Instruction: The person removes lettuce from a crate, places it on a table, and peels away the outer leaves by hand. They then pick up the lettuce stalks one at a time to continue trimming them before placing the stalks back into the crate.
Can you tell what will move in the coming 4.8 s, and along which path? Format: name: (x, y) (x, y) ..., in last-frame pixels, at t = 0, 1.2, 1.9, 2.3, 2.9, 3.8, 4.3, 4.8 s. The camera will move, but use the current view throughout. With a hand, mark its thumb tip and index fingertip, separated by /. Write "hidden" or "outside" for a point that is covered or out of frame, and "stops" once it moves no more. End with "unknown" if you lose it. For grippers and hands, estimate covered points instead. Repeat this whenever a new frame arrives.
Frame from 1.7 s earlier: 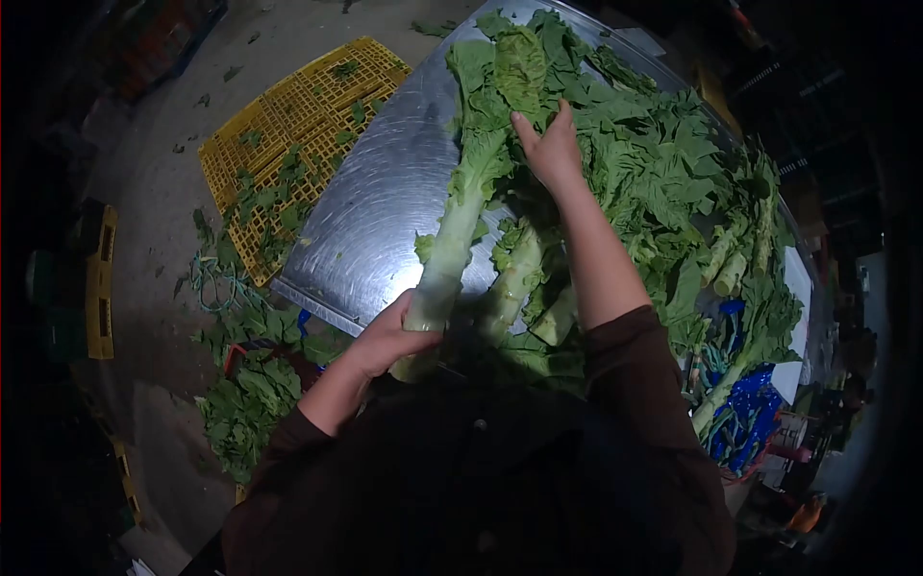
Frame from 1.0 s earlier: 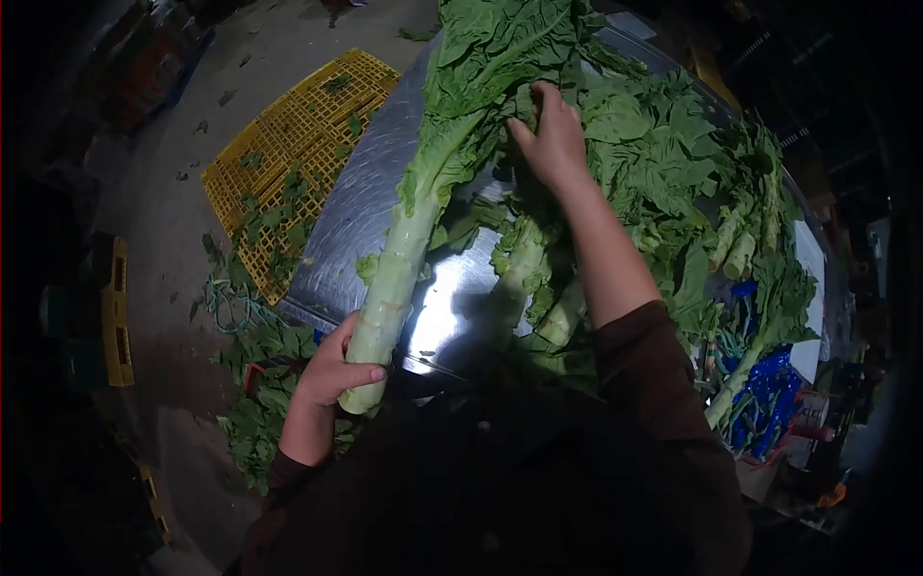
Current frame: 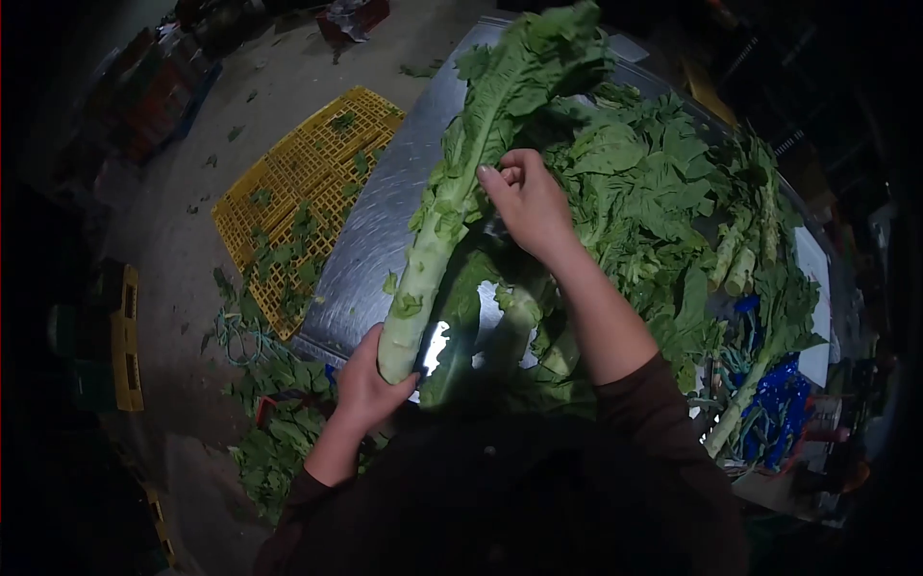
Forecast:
thick lettuce stalk with leafy top: (450, 209) (429, 219) (447, 212) (457, 240) (460, 205) (430, 251) (447, 272) (442, 273)
left hand: (415, 376)/(388, 323) (375, 403)/(400, 349) (419, 383)/(396, 325) (423, 388)/(402, 332) (361, 391)/(411, 351) (397, 422)/(376, 369) (397, 440)/(377, 385) (395, 444)/(375, 389)
right hand: (481, 180)/(510, 170) (465, 228)/(474, 197) (498, 182)/(531, 136) (455, 217)/(469, 193) (464, 217)/(438, 205) (562, 144)/(577, 123) (649, 95)/(658, 92) (615, 163)/(617, 145)

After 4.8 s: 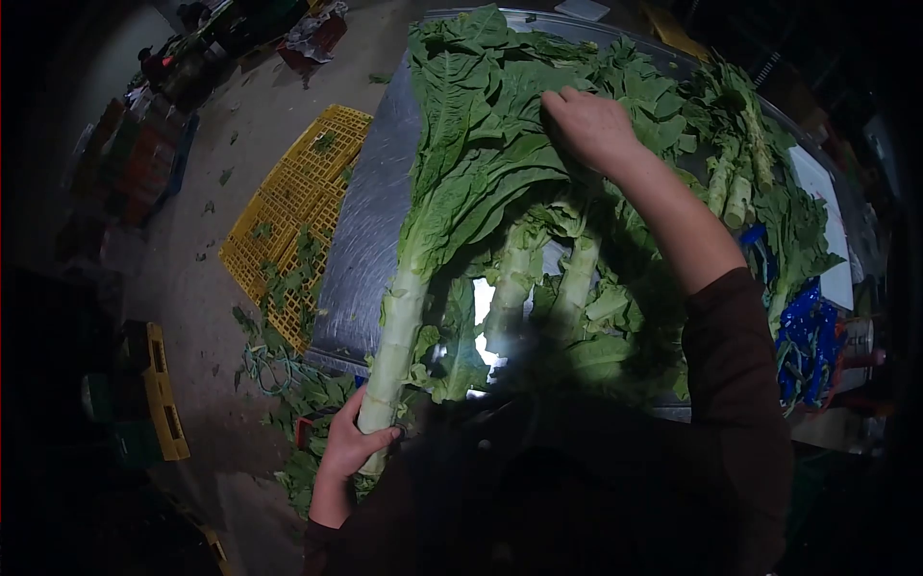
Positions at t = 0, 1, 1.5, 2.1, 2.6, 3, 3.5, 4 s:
thick lettuce stalk with leafy top: (418, 262) (418, 265) (406, 243) (406, 205) (423, 199) (409, 164) (525, 223) (655, 374)
left hand: (399, 433)/(376, 383) (381, 438)/(382, 395) (360, 424)/(395, 387) (364, 389)/(412, 343) (381, 354)/(397, 305) (305, 325)/(378, 310) (324, 355)/(408, 366) (456, 451)/(507, 452)
right hand: (560, 115)/(558, 97) (568, 100)/(562, 72) (608, 113)/(613, 83) (440, 249)/(455, 215) (385, 237)/(401, 229) (460, 272)/(468, 252) (707, 276)/(748, 263) (720, 394)/(722, 390)

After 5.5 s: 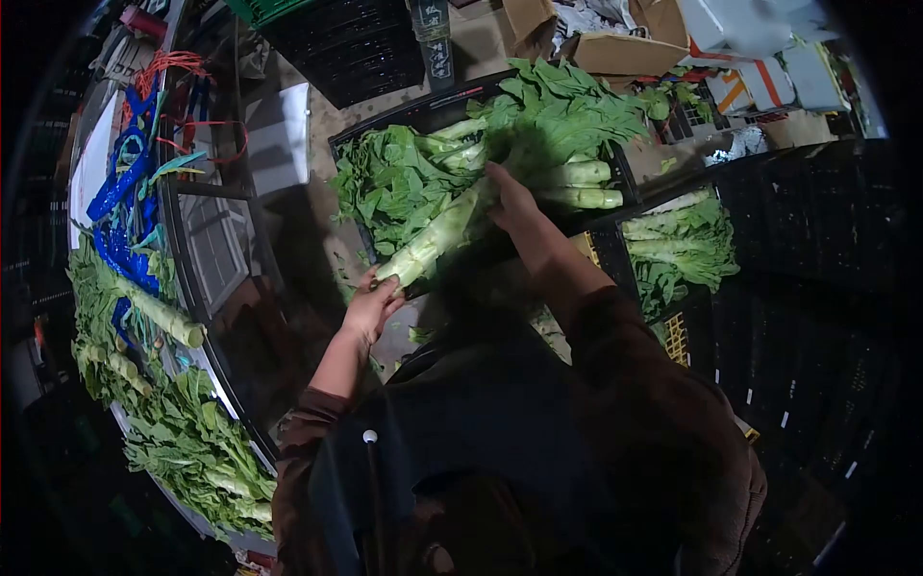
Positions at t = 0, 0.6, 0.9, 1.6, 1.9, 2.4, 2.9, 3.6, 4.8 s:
thick lettuce stalk with leafy top: (473, 204) (480, 196) (480, 196) (480, 196) (480, 196) (489, 185) (471, 171) (421, 160) (425, 219)
lettuce stalk with broad dark leaves: (565, 176) (565, 176) (565, 176) (565, 176) (565, 176) (565, 176) (530, 188) (581, 165) (559, 170)
left hand: (395, 278)/(384, 269) (371, 286)/(369, 282) (324, 327)/(323, 325) (333, 367)/(330, 358) (355, 322)/(347, 301) (441, 273)/(420, 231) (430, 271)/(409, 236) (386, 323)/(357, 284) (421, 319)/(404, 302)
right hand: (490, 161)/(483, 166) (481, 210)/(484, 200) (488, 232)/(489, 238) (477, 290)/(482, 296) (492, 316)/(493, 314) (540, 217)/(536, 203) (537, 186)/(534, 179) (640, 206)/(645, 190) (584, 234)/(588, 204)

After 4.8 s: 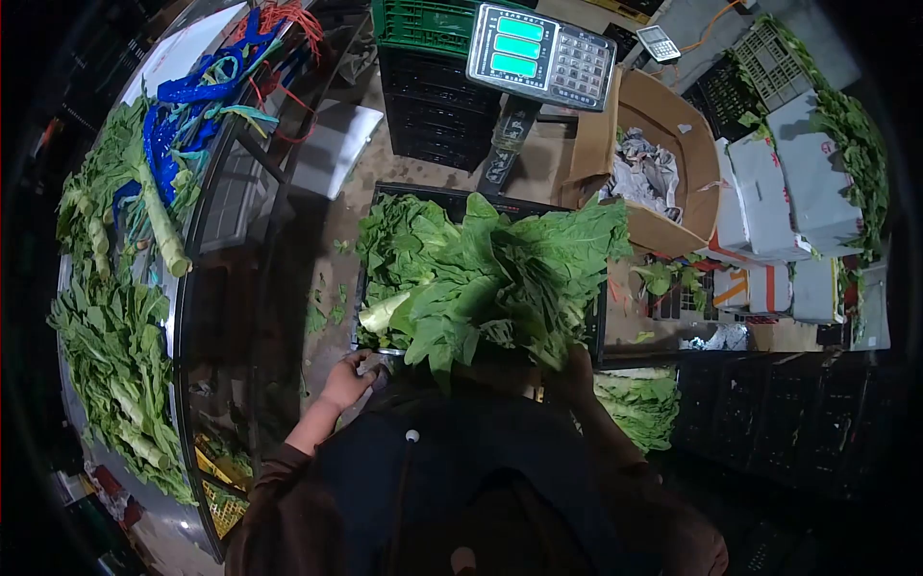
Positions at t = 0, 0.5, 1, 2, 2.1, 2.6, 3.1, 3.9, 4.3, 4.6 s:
thick lettuce stalk with leafy top: (411, 298) (411, 298) (411, 298) (411, 298) (411, 298) (490, 268) (484, 280) (488, 296) stops
lettuce stalk with broad dark leaves: (545, 310) (505, 256) (223, 222) (130, 257) (135, 240) (191, 265) stops
left hand: (375, 372)/(367, 351) (407, 373)/(400, 338) (294, 353)/(273, 322) (152, 296)/(138, 296) (187, 296)/(168, 282) (414, 323)/(409, 289) (389, 319)/(395, 293) (415, 331)/(413, 305) stops
right hand: (540, 369)/(555, 346) (512, 307)/(513, 282) (286, 306)/(278, 257) (409, 348)/(414, 337) (436, 342)/(439, 327) (538, 252)/(533, 225) (536, 283)/(531, 261) (540, 287)/(539, 257) (551, 271)/(577, 249) (549, 269)/(574, 248)

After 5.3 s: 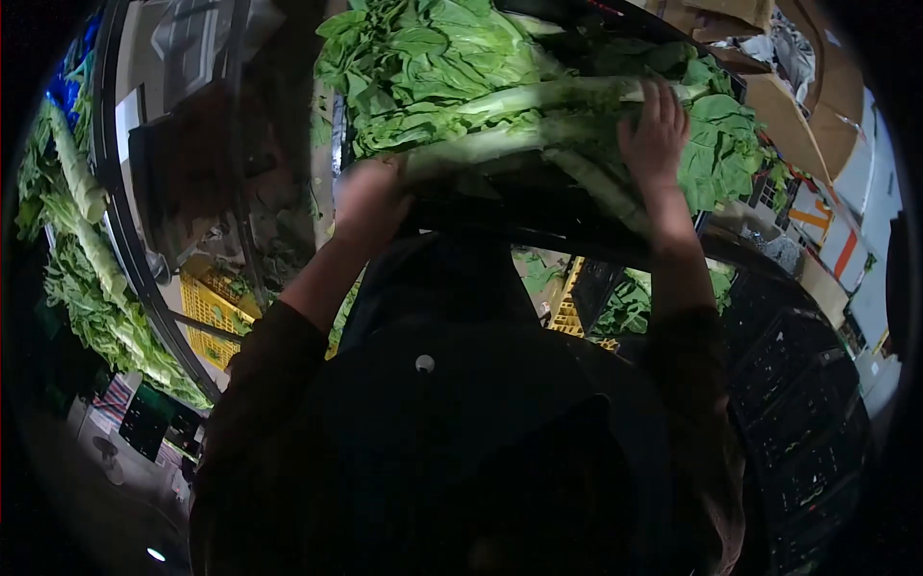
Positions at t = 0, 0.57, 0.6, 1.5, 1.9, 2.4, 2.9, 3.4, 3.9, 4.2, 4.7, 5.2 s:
left hand: (406, 200)/(398, 158) (371, 163)/(326, 133) (370, 163)/(326, 133) (365, 160)/(329, 135) (363, 160)/(330, 137) (361, 161)/(329, 138) (359, 161)/(328, 141) (360, 161)/(326, 142) (359, 161)/(327, 142) (361, 160)/(325, 139) (464, 174)/(473, 125) (453, 186)/(460, 137)
right hand: (620, 111)/(644, 81) (504, 110)/(501, 71) (502, 108)/(500, 68) (643, 95)/(692, 95) (759, 140)/(765, 161) (724, 134)/(731, 125) (726, 150)/(757, 151) (671, 126)/(699, 113) (666, 121)/(694, 108) (664, 119)/(690, 106) (676, 125)/(707, 123) (654, 112)/(678, 108)

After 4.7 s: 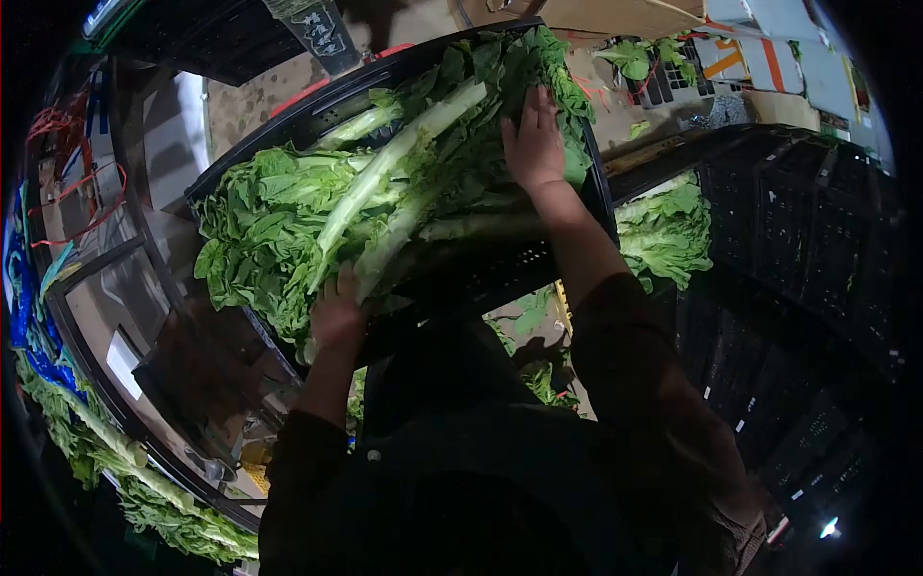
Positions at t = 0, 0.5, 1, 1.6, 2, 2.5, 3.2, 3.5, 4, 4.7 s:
thick lettuce stalk with leafy top: (404, 220) (401, 235) (406, 241) (404, 231) (407, 225) (393, 232) (403, 218) stops
left hand: (367, 303)/(345, 264) (362, 322)/(339, 282) (357, 314)/(338, 289) (352, 295)/(341, 270) (361, 294)/(343, 267) (352, 342)/(310, 319) (341, 354)/(306, 333) (283, 350)/(253, 343) (245, 305)/(245, 300) (269, 240)/(238, 223)
right hand: (505, 121)/(531, 91) (485, 123)/(503, 99) (487, 118)/(505, 95) (488, 115)/(502, 90) (488, 115)/(500, 99) (492, 116)/(510, 86) (498, 124)/(523, 95) (513, 150)/(537, 115) (575, 118)/(580, 114) (574, 108)/(580, 115)

